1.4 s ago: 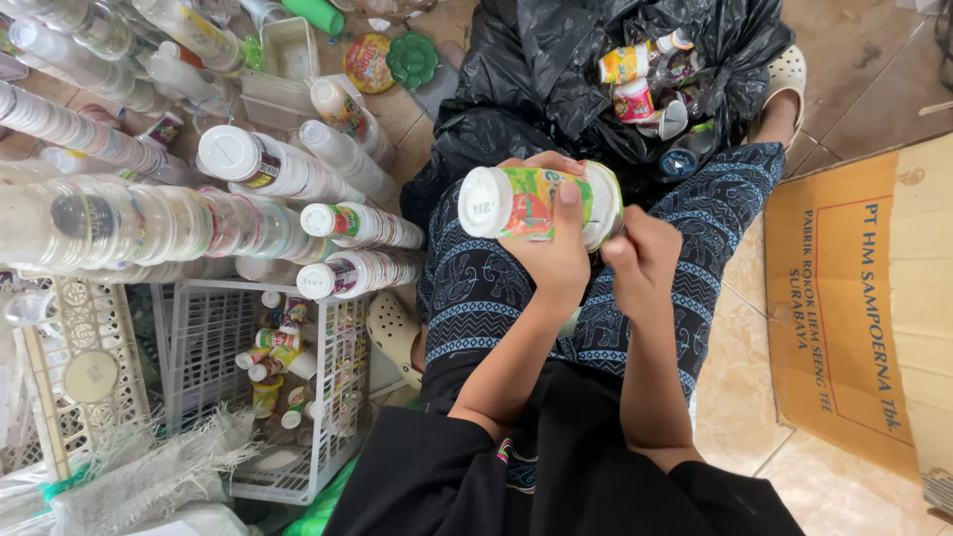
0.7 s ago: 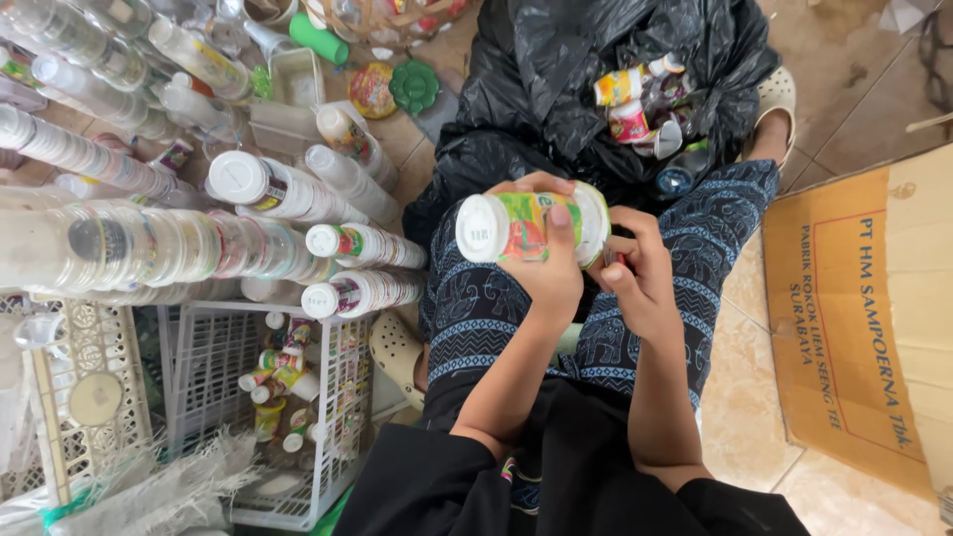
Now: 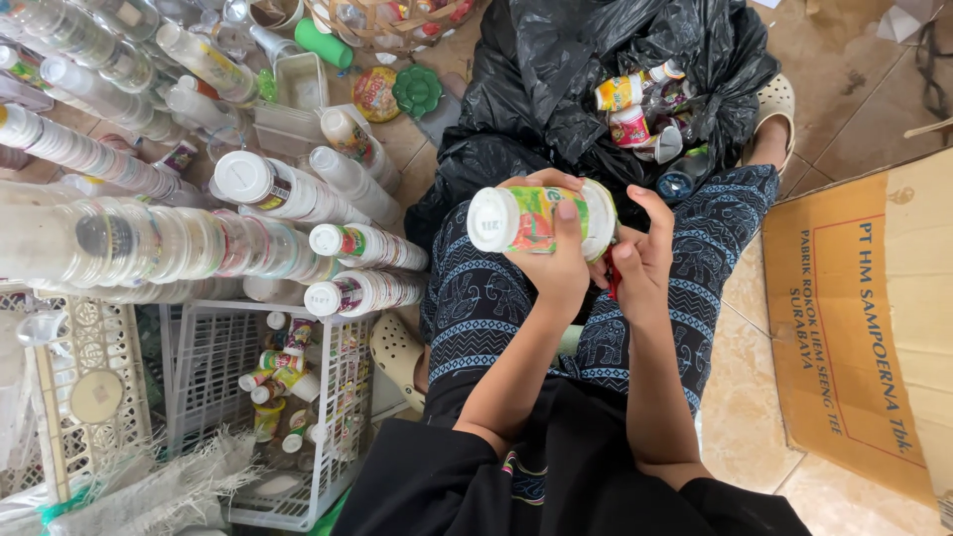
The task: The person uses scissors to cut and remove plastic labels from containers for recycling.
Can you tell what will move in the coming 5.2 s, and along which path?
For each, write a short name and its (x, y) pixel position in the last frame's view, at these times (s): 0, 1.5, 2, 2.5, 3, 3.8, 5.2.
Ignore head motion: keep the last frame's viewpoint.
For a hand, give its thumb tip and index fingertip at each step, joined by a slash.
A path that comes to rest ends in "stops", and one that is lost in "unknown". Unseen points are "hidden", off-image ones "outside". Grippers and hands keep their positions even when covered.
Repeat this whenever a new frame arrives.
white plastic cup with green fruit label: (541, 220) (499, 209) (506, 213) (511, 240) (473, 206) (489, 219) (507, 246)
red-handled cutting tool: (612, 272) (580, 277) (574, 270) (580, 265) (585, 237) (585, 248) (594, 247)
left hand: (574, 198)/(539, 188) (536, 200)/(473, 184) (537, 193)/(470, 199) (537, 216)/(486, 247) (503, 191)/(446, 173) (529, 200)/(462, 180) (523, 226)/(477, 219)
right hand: (631, 245)/(636, 186) (590, 251)/(574, 224) (584, 234)/(563, 219) (604, 210)/(585, 211) (580, 209)/(571, 190) (570, 241)/(560, 213) (584, 255)/(581, 268)

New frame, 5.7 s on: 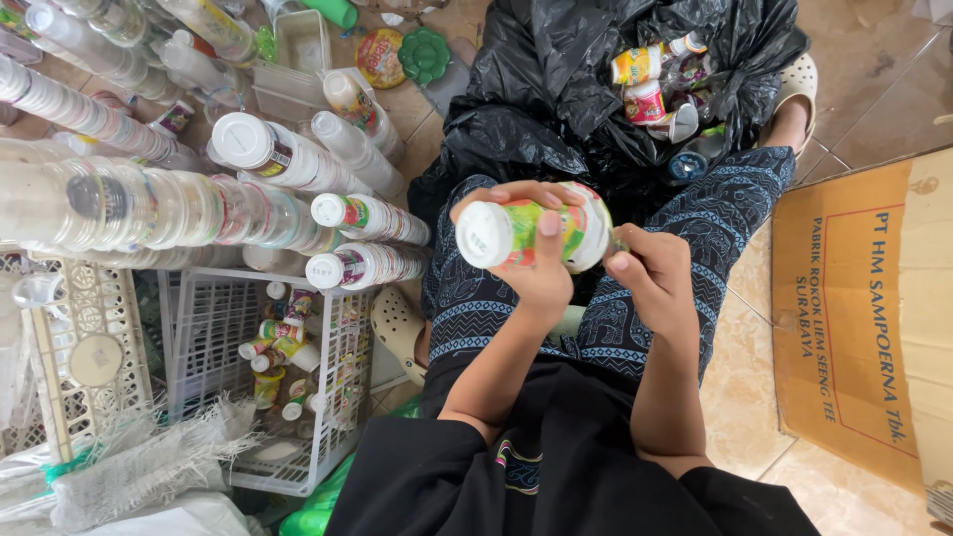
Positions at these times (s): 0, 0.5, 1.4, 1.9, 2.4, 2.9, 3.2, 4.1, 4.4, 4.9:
white plastic cup with green fruit label: (533, 231) (524, 225) (527, 229) (543, 234) (534, 230) (551, 218) (556, 181) (513, 120) (495, 125) (538, 138)
red-handled cutting tool: (618, 247) (611, 247) (611, 248) (617, 254) (623, 260) (645, 255) (643, 253) (632, 173) (630, 165) (630, 194)
left hand: (556, 216)/(503, 198) (547, 213)/(503, 186) (544, 213)/(501, 194) (568, 230)/(524, 197) (555, 229)/(516, 193) (604, 229)/(561, 172) (567, 172)/(530, 136) (572, 165)/(518, 118) (565, 185)/(460, 111) (600, 202)/(490, 114)
right hand: (613, 250)/(610, 273) (606, 256)/(609, 285) (605, 262)/(603, 285) (629, 251)/(608, 272) (622, 271)/(616, 291) (610, 233)/(608, 249) (614, 219)/(606, 232) (590, 165)/(593, 167) (584, 159)/(590, 155) (621, 151)/(597, 150)

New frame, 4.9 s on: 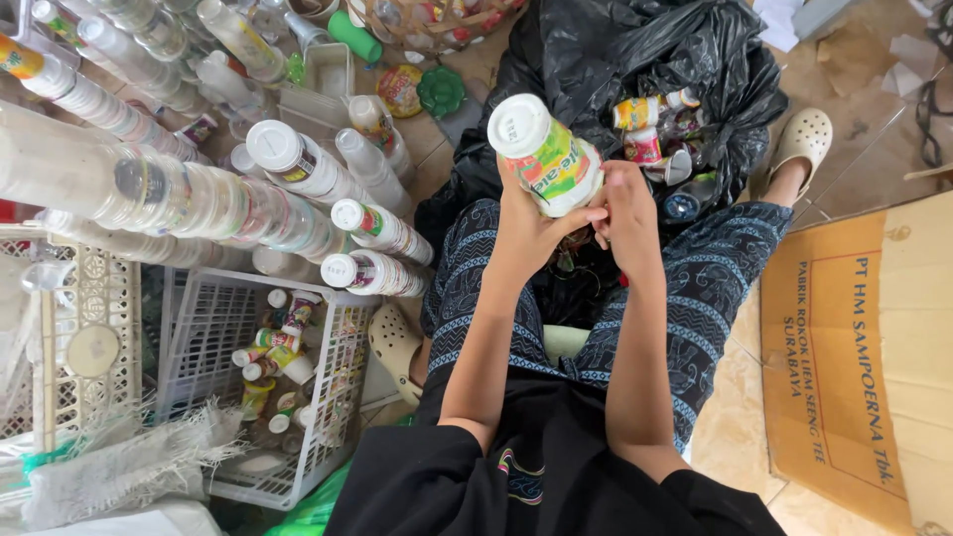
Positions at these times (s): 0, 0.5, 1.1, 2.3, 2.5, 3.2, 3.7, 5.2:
white plastic cup with green fruit label: (546, 155) (574, 174) (581, 183) (582, 182) (570, 183) (597, 207) (605, 214) (563, 190)
red-handled cutting tool: (629, 210) (630, 238) hidden hidden hidden hidden hidden (642, 245)
left hand: (601, 216)/(504, 132) (635, 258)/(529, 141) (626, 247)/(539, 165) (631, 233)/(562, 164) (624, 230)/(553, 165) (644, 258)/(566, 152) (636, 224)/(586, 151) (610, 201)/(570, 153)
right hand: (622, 173)/(600, 171) (628, 241)/(619, 251) (648, 232)/(617, 259) (657, 233)/(633, 262) (678, 237)/(633, 258) (664, 216)/(640, 251) (662, 231)/(654, 191) (612, 230)/(617, 223)

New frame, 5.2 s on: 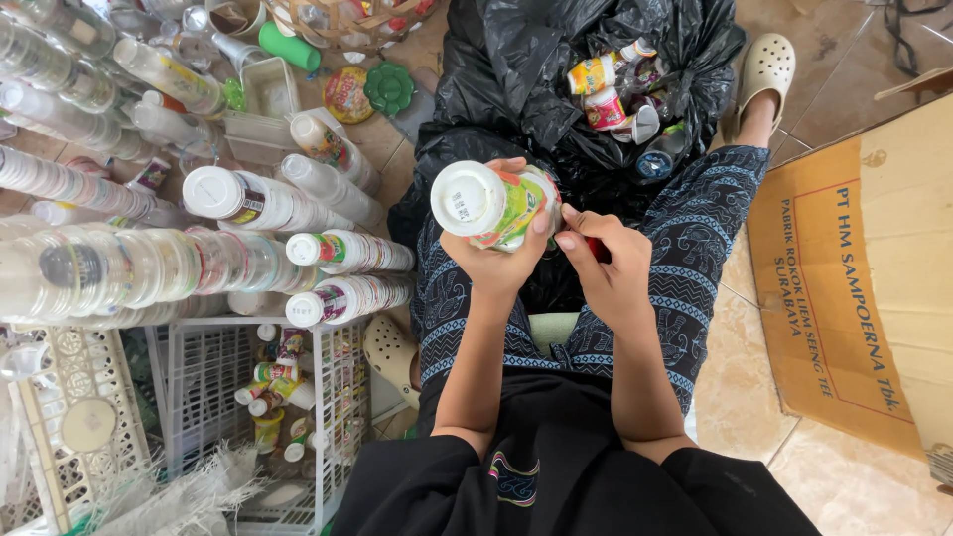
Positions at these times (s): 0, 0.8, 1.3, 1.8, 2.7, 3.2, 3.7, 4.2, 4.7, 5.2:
white plastic cup with green fruit label: (497, 205) (502, 221) (455, 198) (461, 181) (483, 181) (488, 205) (492, 226) (497, 232) (492, 224) (490, 216)
red-handled cutting tool: (593, 244) (602, 203) (581, 185) (585, 201) (577, 251) (584, 260) (585, 254) stops
left hand: (548, 210)/(498, 165) (536, 263)/(512, 191) (505, 274)/(474, 170) (522, 249)/(481, 162) (511, 234)/(486, 144) (551, 221)/(476, 164) (558, 232)/(478, 189) (557, 239)/(479, 189) (553, 232)/(475, 185) (548, 222)/(473, 177)
right hand: (560, 234)/(565, 225) (600, 200)/(599, 213) (578, 182)/(572, 179) (554, 188)/(552, 182) (562, 253)/(573, 180) (570, 269)/(591, 181) (575, 259)/(599, 189) (584, 260)/(601, 189) (577, 255)/(584, 191) (570, 254)/(575, 194)

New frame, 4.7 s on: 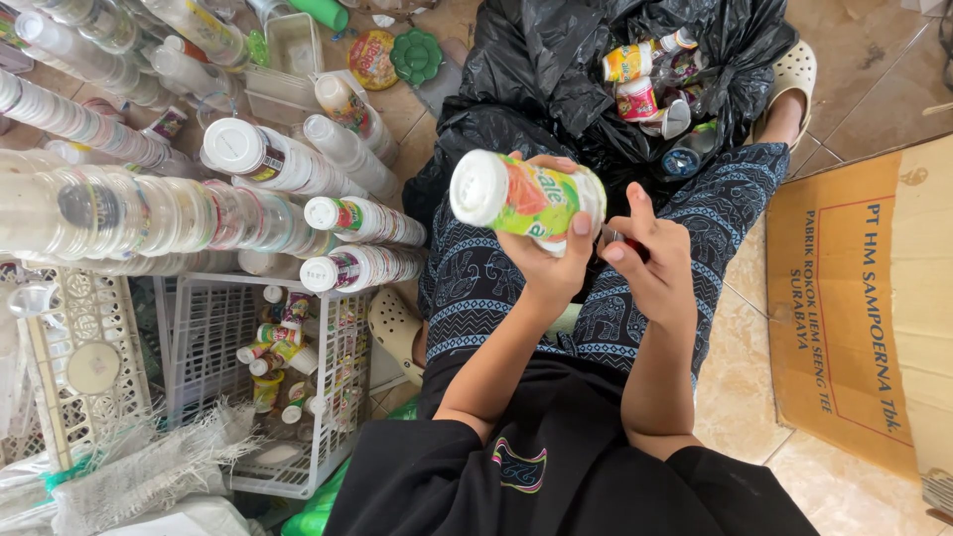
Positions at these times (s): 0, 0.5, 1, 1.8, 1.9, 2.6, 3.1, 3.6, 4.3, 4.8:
white plastic cup with green fruit label: (527, 199) (527, 191) (538, 182) (519, 226) (518, 229) (526, 239) (517, 211) (544, 211) (564, 175) (545, 176)
red-handled cutting tool: (625, 244) (625, 243) (624, 230) (626, 259) (620, 257) (620, 253) (638, 241) (643, 244) (652, 224) (633, 222)
left hand: (590, 213)/(514, 157) (587, 203)/(513, 149) (595, 195)/(528, 148) (587, 238)/(498, 174) (587, 241)/(499, 176) (592, 239)/(507, 193) (578, 224)/(509, 164) (604, 219)/(539, 161) (593, 213)/(562, 154) (570, 216)/(548, 163)
right hand: (610, 241)/(626, 174) (603, 239)/(616, 176) (604, 223)/(620, 159) (612, 266)/(620, 190) (595, 262)/(607, 229) (588, 243)/(587, 220) (597, 245)/(609, 188) (603, 219)/(602, 218) (620, 193)/(619, 194) (608, 192)/(604, 194)

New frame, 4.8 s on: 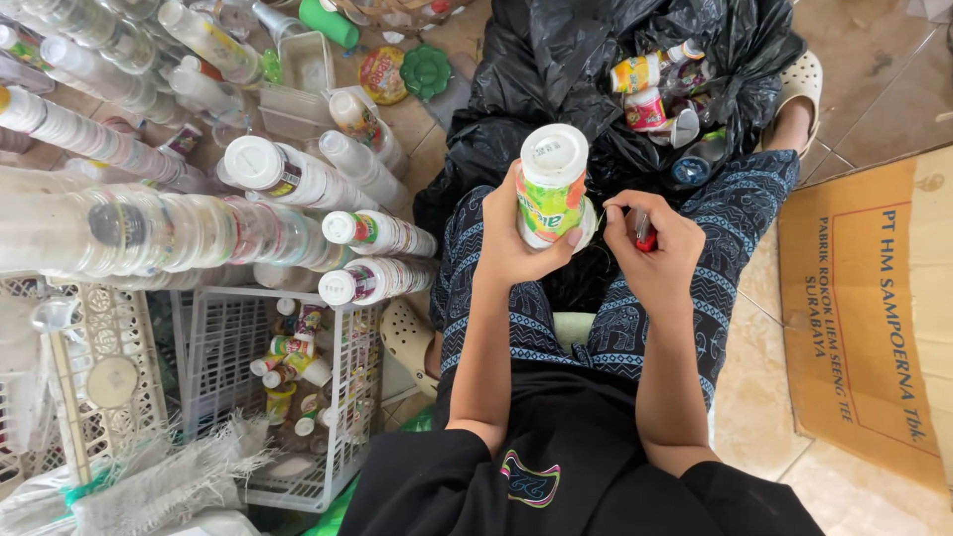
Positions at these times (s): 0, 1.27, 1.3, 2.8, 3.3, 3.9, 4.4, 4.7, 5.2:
white plastic cup with green fruit label: (554, 189) (547, 207) (541, 205) (582, 217) (547, 203) (584, 217) (577, 223) (590, 227) (561, 213)
red-handled cutting tool: (643, 232) (643, 228) (648, 227) (641, 235) (684, 225) (648, 239) (663, 238) (656, 244) (668, 251)
left hand: (580, 228)/(557, 176) (587, 237)/(559, 178) (584, 239)/(557, 179) (605, 234)/(582, 179) (580, 246)/(566, 180) (608, 239)/(575, 177) (608, 236)/(568, 174) (623, 244)/(581, 176) (596, 239)/(556, 169)
right hand: (618, 203)/(613, 205) (620, 195)/(616, 198) (626, 190)/(621, 194) (612, 207)/(608, 226) (662, 187)/(643, 211) (615, 211)/(608, 213) (620, 213)/(617, 209) (612, 218)/(621, 213) (615, 220)/(630, 197)

